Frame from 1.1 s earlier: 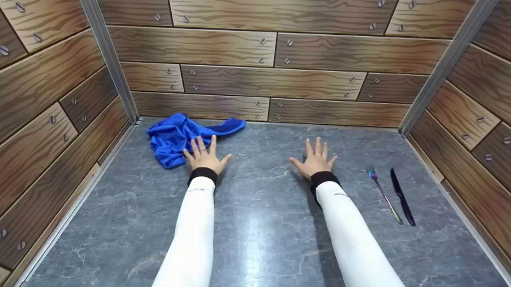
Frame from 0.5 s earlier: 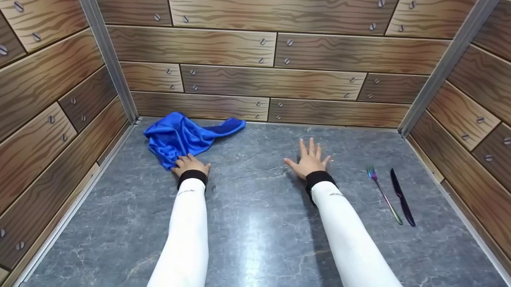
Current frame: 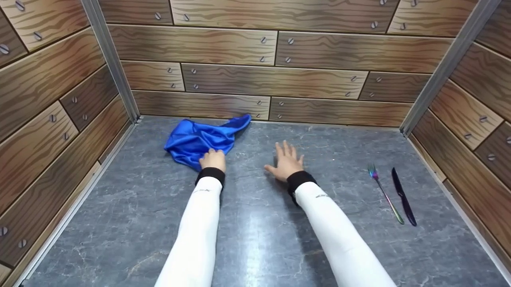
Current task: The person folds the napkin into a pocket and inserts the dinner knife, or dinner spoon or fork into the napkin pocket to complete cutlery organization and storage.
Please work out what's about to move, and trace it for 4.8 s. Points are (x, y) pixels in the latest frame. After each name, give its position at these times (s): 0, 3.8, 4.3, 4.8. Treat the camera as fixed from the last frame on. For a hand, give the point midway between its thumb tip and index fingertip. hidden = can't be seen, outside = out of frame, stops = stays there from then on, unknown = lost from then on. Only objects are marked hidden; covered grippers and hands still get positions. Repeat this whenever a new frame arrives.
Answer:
blue satin napkin: (200, 141) (275, 156) (276, 163) (280, 182)
left hand: (230, 160) (222, 160) (221, 172) unknown
right hand: (279, 158) (347, 171) (348, 187) (357, 208)

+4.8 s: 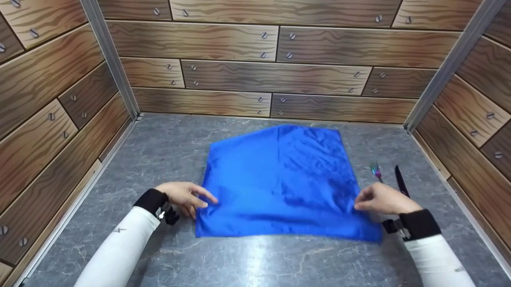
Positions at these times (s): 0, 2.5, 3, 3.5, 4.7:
right hand: (359, 206) (295, 172) (295, 173) (295, 173) (334, 176)

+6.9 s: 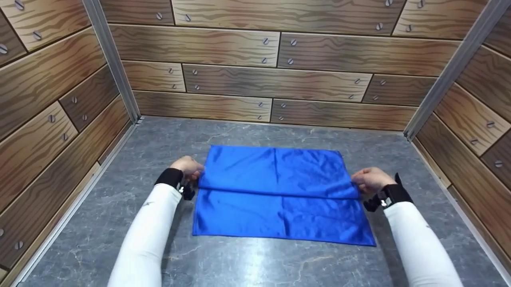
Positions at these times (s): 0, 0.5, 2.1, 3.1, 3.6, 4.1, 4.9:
blue satin napkin: (279, 191) (281, 190) (286, 165) (280, 177) stops
left hand: (211, 174) (220, 160) (219, 123) (215, 179) (214, 177) (215, 183) (216, 188)
right hand: (357, 184) (348, 170) (376, 136) (355, 189) (357, 197) (358, 201) (364, 208)

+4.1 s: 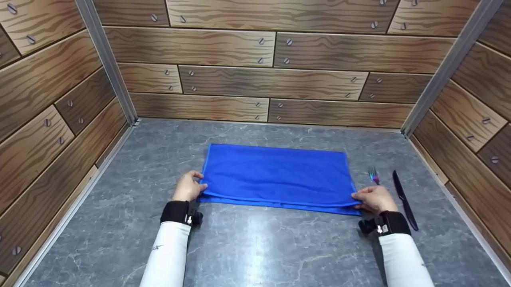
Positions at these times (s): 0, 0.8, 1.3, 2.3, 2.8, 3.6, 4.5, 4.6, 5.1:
blue satin napkin: (279, 177) (278, 178) (278, 179) (279, 179) (281, 180) (278, 182) (281, 191) stops
left hand: (214, 184) (214, 189) (212, 193) (213, 194) (218, 189) (239, 193) (258, 210) (259, 205) (270, 167)
right hand: (357, 199) (362, 206) (362, 209) (366, 211) (357, 205) (328, 188) (310, 206) (308, 197) (272, 164)

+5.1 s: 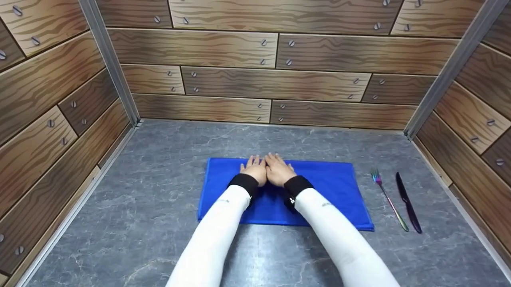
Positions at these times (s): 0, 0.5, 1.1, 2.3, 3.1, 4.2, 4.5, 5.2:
blue satin napkin: (282, 193) (282, 193) (282, 193) (291, 194) (291, 193) (302, 196) (298, 197) (297, 198)
left hand: (272, 168) (260, 170) (243, 168) (233, 173) (231, 189) (243, 195) (253, 195) (263, 199)
right hand: (274, 165) (293, 170) (329, 170) (374, 187) (378, 211) (388, 195) (360, 174) (292, 207)

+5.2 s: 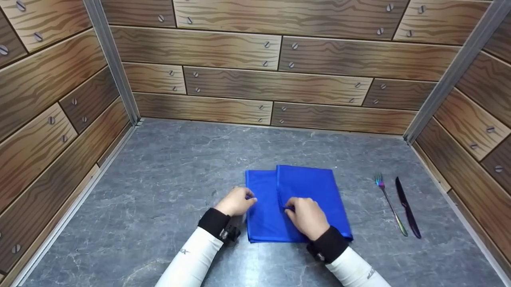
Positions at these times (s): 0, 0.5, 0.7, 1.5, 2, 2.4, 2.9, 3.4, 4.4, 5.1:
blue satin napkin: (297, 201) (292, 201) (290, 202) (290, 202) (290, 202) (290, 203) (289, 204) stops
left hand: (263, 201) (262, 200) (260, 199) (258, 200) (256, 200) (257, 193) (258, 198) (259, 199) (263, 232) (272, 181)
right hand: (292, 210) (270, 210) (266, 213) (272, 202) (267, 205) (265, 211) (263, 231) (259, 238) (325, 221) (296, 177)

